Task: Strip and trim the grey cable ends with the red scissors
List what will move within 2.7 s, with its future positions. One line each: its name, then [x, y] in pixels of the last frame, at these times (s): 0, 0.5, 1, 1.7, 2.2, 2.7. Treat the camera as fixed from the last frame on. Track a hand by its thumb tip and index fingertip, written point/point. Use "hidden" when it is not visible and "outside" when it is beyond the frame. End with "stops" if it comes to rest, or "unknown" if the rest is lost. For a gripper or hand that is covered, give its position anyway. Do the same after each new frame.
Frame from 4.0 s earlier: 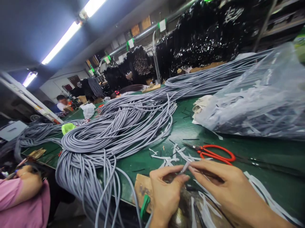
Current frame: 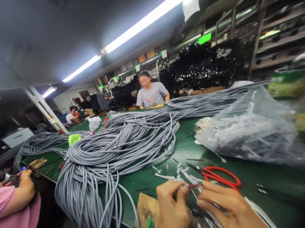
red-handled scissors: [214, 175] [214, 175] [208, 177] [217, 202] [211, 187] [208, 190]
grey cable: [190, 186] [177, 181] [174, 189] [184, 194] [184, 196] [183, 185]
left hand: [184, 184]/[187, 186] [180, 178]/[182, 182] [174, 192]/[189, 211] [181, 198]/[204, 211] [185, 194]/[178, 174] [181, 184]/[188, 184]
right hand: [195, 195]/[198, 212] [199, 189]/[197, 192] [208, 176]/[206, 184] [213, 191]/[216, 201] [187, 188]/[194, 187] [185, 189]/[195, 190]

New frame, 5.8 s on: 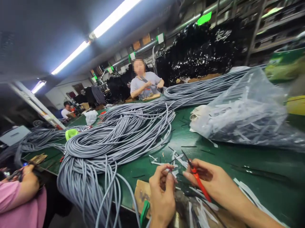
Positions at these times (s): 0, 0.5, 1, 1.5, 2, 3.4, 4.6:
red-handled scissors: [196, 175] [192, 182] [193, 186] [200, 171] [196, 161] [204, 159] [204, 159]
grey cable: [170, 171] [167, 173] [170, 177] [137, 213] [134, 196] hidden hidden
grey cable: hidden hidden hidden hidden hidden [159, 198] [175, 173]
left hand: [171, 172]/[171, 168] [165, 177]/[176, 187] [169, 174]/[170, 176] [140, 217]/[145, 226] [148, 214]/[150, 205] [148, 205]/[148, 198] [177, 173]/[180, 168]
right hand: [179, 175]/[189, 177] [183, 178]/[190, 186] [190, 180]/[193, 194] [199, 165]/[202, 178] [198, 163]/[194, 169] [179, 189]/[174, 186] [186, 161]/[186, 172]

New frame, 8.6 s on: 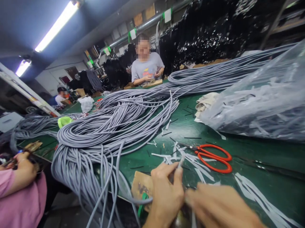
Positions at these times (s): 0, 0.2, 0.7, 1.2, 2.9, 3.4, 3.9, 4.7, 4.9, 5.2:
grey cable: [179, 167] [178, 166] [179, 173] [181, 172] [179, 160] [176, 160] [179, 166] [179, 167] stops
right hand: [200, 192]/[188, 197] [192, 166]/[189, 177] [194, 169]/[187, 179] [190, 172]/[181, 177] [170, 173]/[176, 169] [167, 172]/[174, 170] [204, 182]/[186, 178] [193, 164]/[186, 169] [191, 167]/[185, 173] [192, 177]/[184, 182]

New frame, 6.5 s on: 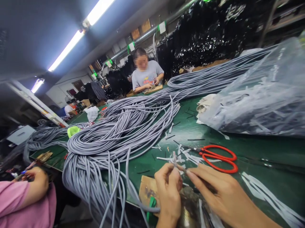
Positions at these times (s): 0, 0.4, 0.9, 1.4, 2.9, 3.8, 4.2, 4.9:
grey cable: [177, 167] [182, 168] [183, 169] [188, 171] [182, 170] [186, 170] [190, 175] [177, 168]
left hand: [176, 165]/[182, 174] [185, 168]/[190, 172] [185, 173]/[189, 174] [186, 175]/[192, 176] [179, 164]/[185, 178] [184, 171]/[179, 171] [184, 171]/[174, 166] [176, 164]/[176, 155]
right hand: [191, 170]/[183, 177] [194, 168]/[186, 176] [211, 149]/[209, 161] [192, 165]/[189, 173] [190, 171]/[181, 165] [185, 169]/[186, 177] [190, 165]/[179, 156] [191, 185]/[192, 197]

